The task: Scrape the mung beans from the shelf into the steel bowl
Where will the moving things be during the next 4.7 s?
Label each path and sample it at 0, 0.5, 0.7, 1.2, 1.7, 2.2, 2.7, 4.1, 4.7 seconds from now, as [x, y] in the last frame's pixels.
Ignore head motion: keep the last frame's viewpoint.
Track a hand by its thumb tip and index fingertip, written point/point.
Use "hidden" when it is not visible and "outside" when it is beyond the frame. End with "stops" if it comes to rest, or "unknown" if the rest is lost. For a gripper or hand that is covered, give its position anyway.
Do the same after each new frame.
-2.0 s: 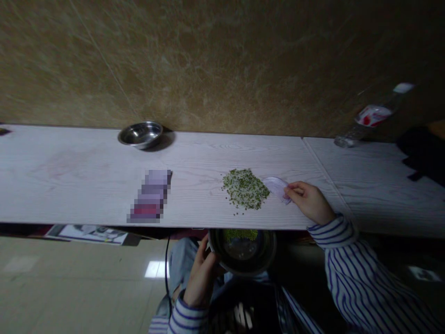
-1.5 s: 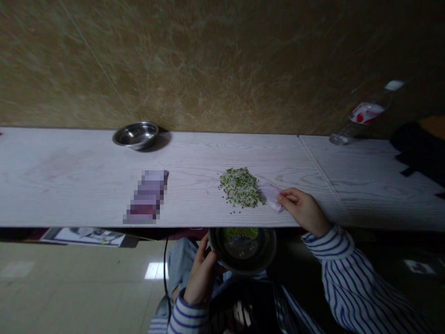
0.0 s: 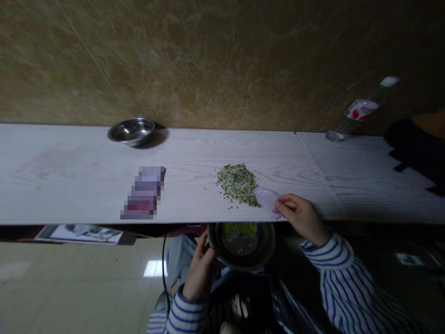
clear plastic protractor: [268, 201] [263, 203] [262, 203] [278, 204] [273, 210] [270, 210] [275, 217] [272, 220] [269, 216]
right hand: [275, 203]/[277, 204] [269, 204]/[271, 206] [269, 204]/[269, 205] [290, 207]/[291, 208] [284, 213]/[285, 214] [281, 214]/[282, 216] [287, 221]/[287, 222] [285, 224]/[286, 226] [281, 220]/[282, 222]

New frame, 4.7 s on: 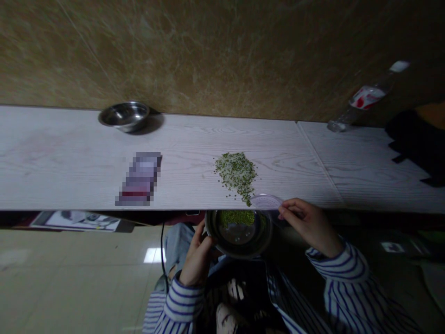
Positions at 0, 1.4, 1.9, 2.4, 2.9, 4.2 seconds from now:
clear plastic protractor: [267, 204] [262, 204] [258, 205] [265, 205] [265, 199] [251, 198]
right hand: [279, 208]/[279, 210] [274, 209]/[274, 211] [269, 210]/[269, 211] [276, 210]/[276, 212] [275, 202]/[275, 203] [264, 200]/[263, 201]

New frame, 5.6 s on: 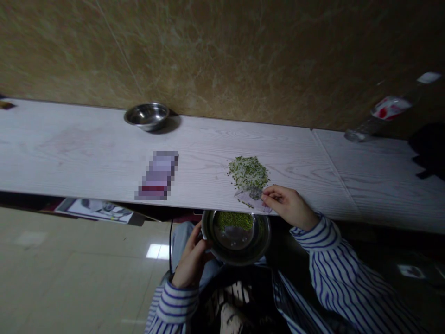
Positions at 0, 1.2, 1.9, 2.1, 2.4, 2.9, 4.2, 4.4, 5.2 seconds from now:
clear plastic protractor: [253, 199] [273, 206] [276, 199] [269, 195] [264, 187] [258, 177] [258, 176] [263, 173] [281, 168]
large steel bowl: [236, 235] [239, 242] [243, 241] [244, 239] [249, 235] stops
left hand: [211, 239]/[207, 219] [218, 251]/[212, 233] [218, 243]/[213, 231] [219, 239]/[213, 227] [224, 234]/[219, 221] [224, 232]/[218, 217] stops
right hand: [262, 197]/[261, 198] [285, 210]/[284, 208] [285, 197]/[280, 197] [279, 192]/[273, 193] [273, 183]/[268, 184] [266, 172]/[261, 173] [267, 171]/[262, 172] [270, 167]/[265, 168] [288, 168]/[290, 171]

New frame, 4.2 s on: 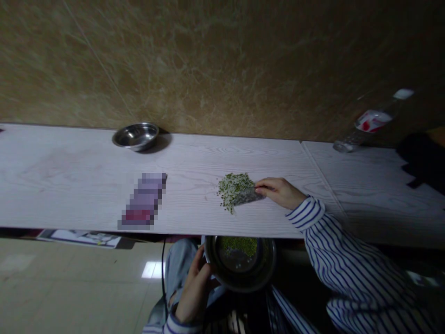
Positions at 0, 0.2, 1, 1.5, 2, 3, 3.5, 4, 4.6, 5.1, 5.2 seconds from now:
clear plastic protractor: [248, 195] [253, 191] [271, 184] [267, 195] [272, 196] [279, 212] [272, 219] [279, 222] [277, 229] stops
left hand: [214, 258]/[208, 243] [214, 259]/[209, 243] [216, 258]/[210, 241] [216, 259]/[211, 242] [218, 263]/[212, 243] [219, 265]/[215, 244] stops
right hand: [257, 190]/[252, 190] [259, 186]/[255, 186] [278, 185]/[281, 187] [270, 196]/[274, 198] [279, 196]/[281, 196] [287, 213]/[287, 213] [282, 222]/[281, 223] [291, 228]/[291, 228] [290, 236]/[291, 237] stops

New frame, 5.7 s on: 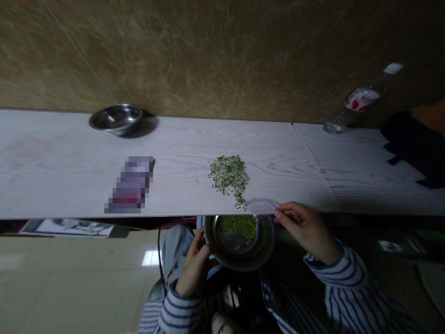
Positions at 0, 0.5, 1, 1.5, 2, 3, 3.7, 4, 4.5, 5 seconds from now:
clear plastic protractor: [262, 208] [263, 210] [260, 211] [259, 206] [263, 199] [251, 203] [254, 204] [252, 204] [246, 203] [246, 210]
right hand: [276, 213]/[275, 214] [276, 215]/[275, 216] [274, 217]/[274, 219] [270, 211]/[270, 212] [277, 204]/[276, 204] [263, 205]/[261, 205] [266, 206]/[265, 206] [265, 206]/[263, 207] [260, 204]/[257, 206] [261, 211]/[259, 212]

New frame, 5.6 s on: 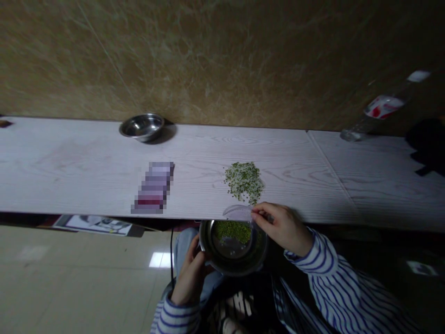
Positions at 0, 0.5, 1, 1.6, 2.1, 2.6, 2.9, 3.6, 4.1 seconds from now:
clear plastic protractor: [238, 213] [265, 206] [247, 182] [262, 172] [252, 177] [259, 186] [261, 191] [264, 196] [263, 198]
large steel bowl: [233, 243] [238, 244] [242, 245] [244, 246] stops
left hand: [210, 248]/[206, 231] [213, 247]/[209, 231] [217, 246]/[213, 230] [219, 244]/[214, 230] [220, 245]/[215, 229] [222, 246]/[217, 229] stops
right hand: [254, 213]/[250, 215] [276, 201]/[271, 203] [253, 177]/[251, 178] [269, 170]/[267, 170] [261, 176]/[258, 177] [267, 184]/[264, 184] [270, 189]/[267, 189] [273, 195]/[270, 195] [271, 196]/[268, 197]

